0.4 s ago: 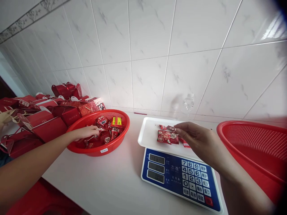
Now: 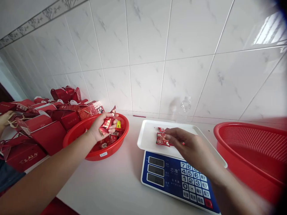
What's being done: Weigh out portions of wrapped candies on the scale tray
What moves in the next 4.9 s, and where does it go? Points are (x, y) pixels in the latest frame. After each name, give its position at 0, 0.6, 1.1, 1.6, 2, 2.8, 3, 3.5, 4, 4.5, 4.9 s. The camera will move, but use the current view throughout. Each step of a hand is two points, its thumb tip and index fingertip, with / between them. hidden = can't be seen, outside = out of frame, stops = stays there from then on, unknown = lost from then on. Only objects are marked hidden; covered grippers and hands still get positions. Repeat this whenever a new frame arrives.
handful of red wrapped candies: (107, 123) (152, 129) (136, 122) (157, 126) (163, 133) (160, 135) (164, 135) (165, 133) (168, 137) (141, 117) (145, 119)
flat red candy with white lettering: (186, 144) (186, 144) (186, 144) (186, 144) (186, 144) hidden hidden hidden hidden (184, 140) (204, 130)
left hand: (113, 116)/(116, 116) (149, 119)/(150, 121) (136, 114)/(140, 114) (164, 129)/(165, 125) (172, 135)/(169, 128) (157, 120)/(170, 123) (171, 133)/(174, 129) (164, 125)/(171, 124) (179, 138)/(179, 135) (144, 115)/(145, 110) (149, 117)/(150, 113)
right hand: (166, 135)/(163, 137) (161, 137)/(158, 140) (182, 132)/(177, 132) (178, 130)/(174, 122) (181, 124)/(182, 127) (162, 135)/(162, 137) (167, 132)/(167, 135) (174, 128)/(174, 131) (174, 128)/(176, 129) (181, 142)/(180, 136) (212, 137)/(202, 133)

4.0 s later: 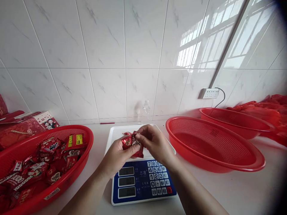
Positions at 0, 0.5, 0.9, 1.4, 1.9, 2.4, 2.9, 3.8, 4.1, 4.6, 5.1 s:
handful of red wrapped candies: (132, 145) (104, 129) (108, 131) (110, 131) (111, 132) (112, 133) (113, 133) (104, 131) (104, 131) (105, 132) (123, 135)
red patterned square candy: (130, 145) (130, 145) (130, 145) (130, 145) (130, 145) (129, 144) (150, 135) hidden hidden hidden hidden
red candy with round logo: hidden (139, 142) (139, 142) (139, 141) (175, 126) (201, 149) (201, 149) (201, 149) (201, 149) hidden hidden
flat red candy with white lettering: hidden (148, 141) (160, 129) hidden hidden hidden hidden hidden hidden hidden hidden
left hand: (141, 144)/(142, 140) (107, 126)/(107, 120) (112, 128)/(113, 123) (113, 128)/(115, 124) (115, 128)/(116, 124) (117, 129)/(118, 125) (117, 129)/(118, 125) (110, 125)/(110, 121) (110, 126)/(110, 121) (113, 129)/(113, 123) (128, 137)/(126, 127)
right hand: (137, 134)/(139, 134) (145, 145)/(144, 138) (165, 133)/(159, 132) (140, 143)/(139, 141) (179, 124)/(177, 123) (125, 158)/(121, 153) (153, 136)/(149, 136) (122, 137)/(124, 127) (124, 140)/(122, 139) (145, 128)/(147, 128) (152, 129)/(151, 124)

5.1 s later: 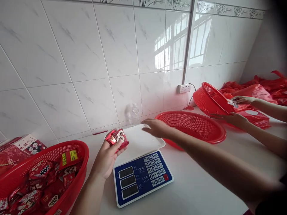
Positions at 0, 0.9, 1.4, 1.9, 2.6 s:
left hand: (122, 139)/(119, 131) (120, 146)/(120, 135) (123, 149)/(125, 141) (125, 150)/(126, 142) (127, 151)/(128, 144)
right hand: (143, 129)/(141, 124) (133, 140)/(128, 135) (136, 141)/(129, 139) (134, 137)/(131, 136) (141, 145)/(138, 144)

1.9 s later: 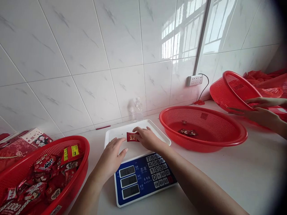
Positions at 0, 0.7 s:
right hand: (136, 134)/(133, 132) (143, 143)/(140, 142)

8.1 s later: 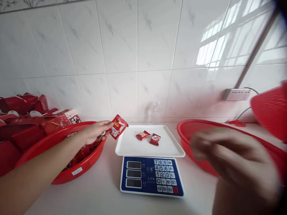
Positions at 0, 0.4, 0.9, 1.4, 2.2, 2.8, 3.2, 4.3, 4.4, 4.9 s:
large red candy packet: (117, 127) (143, 134) (129, 138) (138, 142) stops
slim bright red candy: hidden (151, 131) (155, 131) (154, 137) (159, 145) stops
small red and white candy: hidden hidden hidden hidden hidden hidden hidden (77, 136) (93, 129) (151, 133)
left hand: (116, 124)/(116, 126) (146, 128)/(143, 133) (130, 137)/(127, 131) (139, 137)/(139, 130) (155, 140)/(151, 131) (93, 131)/(94, 132) (74, 155)/(73, 155) (80, 142)/(76, 141) (96, 133)/(93, 132) (153, 137)/(153, 134)
right hand: (190, 144)/(182, 140) (149, 133)/(146, 127) (159, 133)/(159, 138) (157, 137)/(158, 142) (159, 142)/(153, 138) (156, 135)/(154, 133) (153, 137)/(152, 134) (158, 137)/(155, 133) (161, 135)/(159, 131) (164, 135)/(161, 131)

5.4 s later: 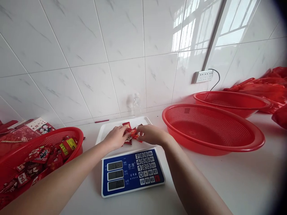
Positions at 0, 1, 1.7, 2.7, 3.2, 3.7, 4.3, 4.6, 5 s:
small red and white candy: (133, 132) (133, 132) (136, 137) stops
small orange-red candy: hidden hidden hidden hidden hidden hidden hidden (31, 176) (32, 161)
left hand: (130, 132)/(131, 130) (105, 124)/(110, 120) (82, 123)/(88, 122) (91, 144)/(97, 141) (31, 183)/(26, 183) (55, 174)/(50, 172) (45, 182)/(42, 182) (38, 180)/(34, 176) (36, 165)/(37, 160)
right hand: (139, 138)/(135, 136) (134, 131)/(134, 132) (139, 132)/(138, 131) (125, 140)/(123, 132) (126, 139)/(124, 133) (125, 143)/(122, 134) stops

